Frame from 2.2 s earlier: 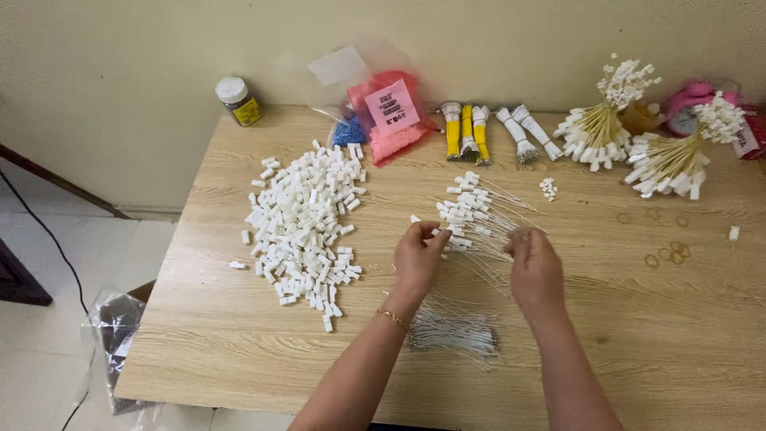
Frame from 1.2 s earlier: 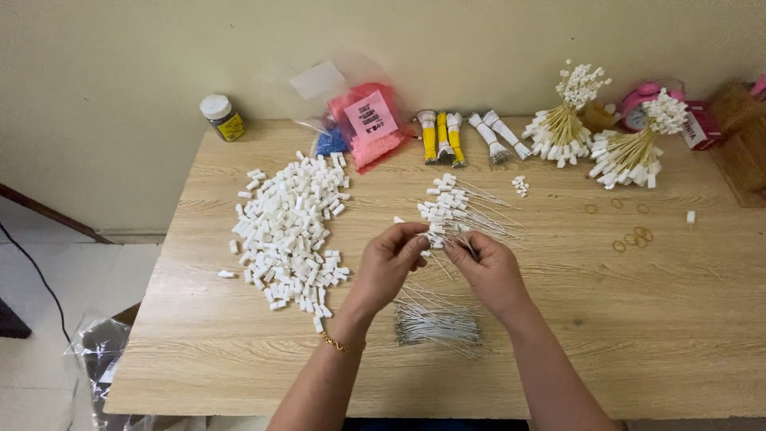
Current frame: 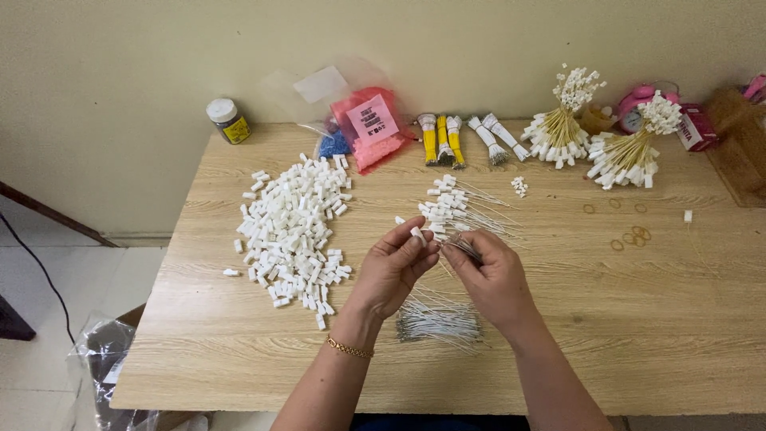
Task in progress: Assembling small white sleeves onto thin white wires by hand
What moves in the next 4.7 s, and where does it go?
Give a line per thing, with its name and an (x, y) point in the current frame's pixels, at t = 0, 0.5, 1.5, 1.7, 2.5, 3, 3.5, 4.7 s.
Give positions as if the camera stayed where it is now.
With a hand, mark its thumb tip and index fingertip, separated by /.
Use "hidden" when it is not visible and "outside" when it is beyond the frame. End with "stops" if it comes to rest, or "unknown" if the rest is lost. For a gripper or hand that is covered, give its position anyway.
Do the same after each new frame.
small bunch of thin white wires: (464, 249) (465, 252) (447, 247) (447, 240) (463, 213) (475, 219) (461, 236) (468, 237)
small white sleeve: (416, 233) (431, 243) hidden hidden hidden hidden hidden hidden
left hand: (419, 240)/(422, 219) (437, 255)/(439, 231) (441, 256)/(441, 242) (436, 251)/(436, 238) (363, 200)/(361, 196) (462, 266)/(462, 259) (439, 233)/(440, 228) (435, 234)/(438, 236)
right hand: (444, 248)/(446, 251) (455, 253)/(455, 247) (448, 252)/(448, 250) (445, 245)/(446, 245) (462, 220)/(458, 214) (475, 220)/(469, 218) (458, 238)/(450, 238) (451, 240)/(453, 240)

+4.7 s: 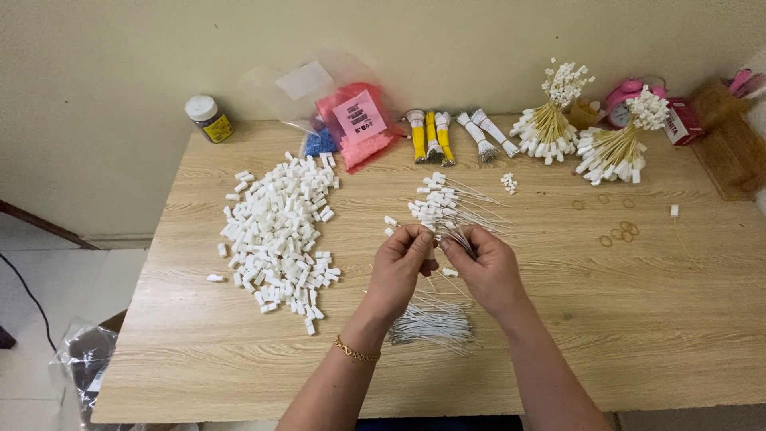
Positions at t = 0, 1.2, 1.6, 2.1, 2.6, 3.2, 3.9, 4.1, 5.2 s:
small bunch of thin white wires: (460, 239) (449, 241) (449, 236) (450, 223) (455, 236) (453, 248) stops
left hand: (426, 236)/(430, 238) (424, 233)/(424, 227) (367, 217)/(359, 199) (337, 224)/(337, 222) (350, 247)/(350, 251) (408, 245)/(411, 230) (417, 235)/(425, 236) (424, 238)/(426, 238) (415, 238)/(420, 226)
right hand: (443, 243)/(445, 243) (442, 242)/(444, 252) (445, 240)/(454, 252) (447, 226)/(441, 223) (444, 239)/(443, 239) (435, 253)/(435, 255) (442, 254)/(441, 252) (441, 258)/(440, 255) (441, 248)/(441, 262)

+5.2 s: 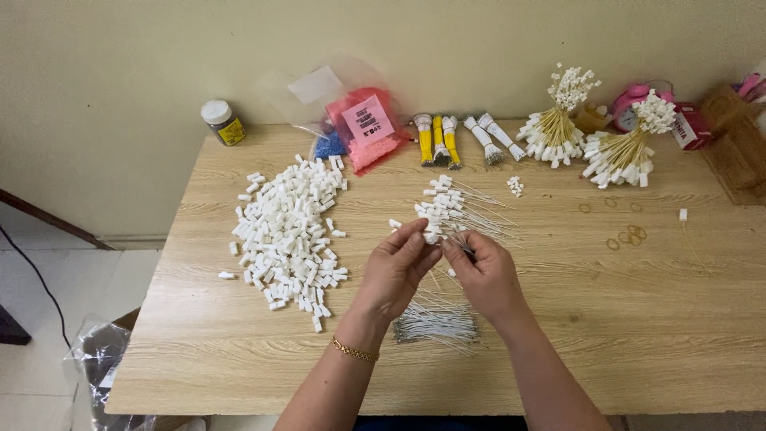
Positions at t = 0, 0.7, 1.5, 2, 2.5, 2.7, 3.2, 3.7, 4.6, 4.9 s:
small bunch of thin white wires: (462, 247) (462, 246) (457, 239) (449, 244) (463, 229) (461, 223) (461, 242) (465, 246) (460, 244) (455, 243)
left hand: (420, 235)/(425, 224) (417, 233)/(421, 223) (422, 238)/(419, 232) (426, 243)/(421, 237) (340, 236)/(342, 235) (343, 238)/(345, 236) (433, 240)/(436, 230) (429, 237)/(434, 238) (430, 248)/(431, 234) (427, 245)/(429, 232)
right hand: (445, 244)/(445, 258) (445, 244)/(446, 261) (448, 241)/(446, 250) (438, 246)/(438, 253) (458, 230)/(453, 229) (459, 228)/(455, 216) (450, 242)/(448, 239) (447, 249)/(447, 239) (444, 240)/(443, 246) (443, 242)/(441, 250)

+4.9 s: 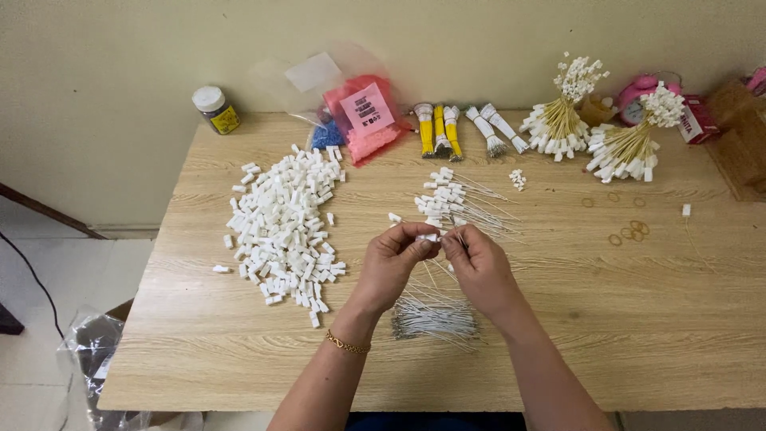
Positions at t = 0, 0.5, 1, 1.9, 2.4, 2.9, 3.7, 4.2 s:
small bunch of thin white wires: (460, 241) (445, 240) (457, 225) (458, 245) (462, 243) (457, 244) (452, 238) (433, 244)
left hand: (430, 242)/(432, 228) (421, 239)/(417, 226) (337, 217)/(338, 218) (427, 233)/(430, 233) (415, 228)/(419, 218) (413, 229)/(417, 220) (423, 234)/(423, 228) (414, 237)/(414, 231)
right hand: (447, 239)/(445, 247) (435, 240)/(436, 248) (453, 227)/(447, 225) (446, 247)/(439, 245) (448, 247)/(443, 244) (442, 240)/(441, 241) (440, 239)/(445, 252) (421, 243)/(426, 253)

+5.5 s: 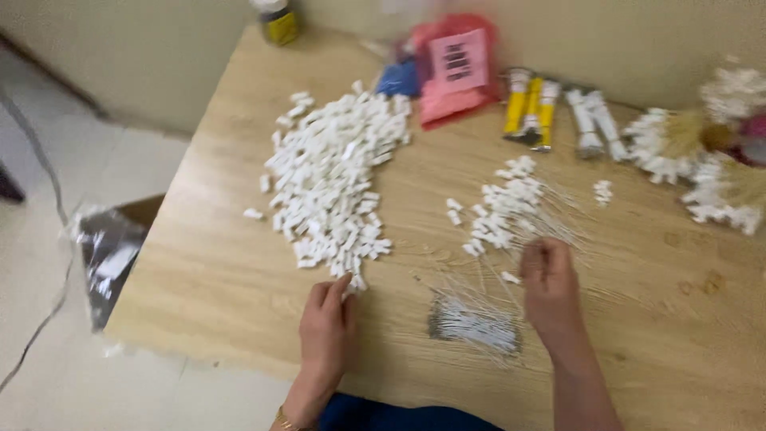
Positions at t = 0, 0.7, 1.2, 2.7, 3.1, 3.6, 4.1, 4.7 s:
small bunch of thin white wires: (541, 254) (533, 274) (549, 283) (551, 304) (531, 293) (520, 259) (537, 277) (550, 299)
left hand: (348, 299)/(346, 275) (507, 262)/(509, 259) (507, 262)/(511, 262) (495, 267)/(496, 257) (495, 265)/(492, 261) (399, 244)/(397, 229) (403, 246)/(402, 241) (489, 256)/(493, 240)
right hand: (529, 250)/(528, 249) (516, 270)/(508, 264) (529, 277)/(527, 270) (540, 299)/(536, 298) (518, 287)/(519, 291) (517, 260)/(510, 258) (523, 272)/(520, 273) (534, 296)/(534, 289)

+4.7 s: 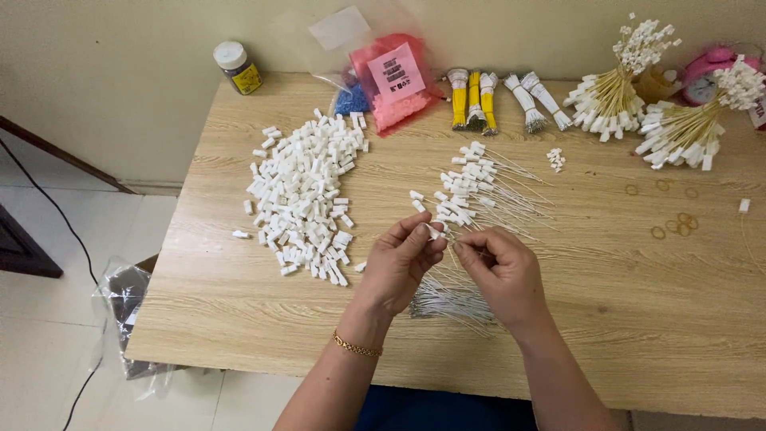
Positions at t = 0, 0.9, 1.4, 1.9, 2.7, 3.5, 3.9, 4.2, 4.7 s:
few thin white wires: hidden hidden hidden hidden hidden (456, 232) (456, 244) (452, 250) (447, 254)
left hand: (424, 227)/(428, 215) (429, 227)/(429, 235) (435, 225)/(431, 234) (439, 219)/(436, 226) (383, 253)/(383, 239) (373, 259)/(368, 254) (417, 241)/(420, 232) (419, 240)/(425, 237) (423, 244)/(429, 241)
right hand: (457, 248)/(457, 242) (455, 243)/(455, 244) (455, 242)/(456, 249) (456, 232)/(458, 237) (428, 257)/(438, 260) (450, 231)/(450, 229) (446, 244)/(445, 247) (445, 248)/(445, 249) (440, 251)/(445, 253)

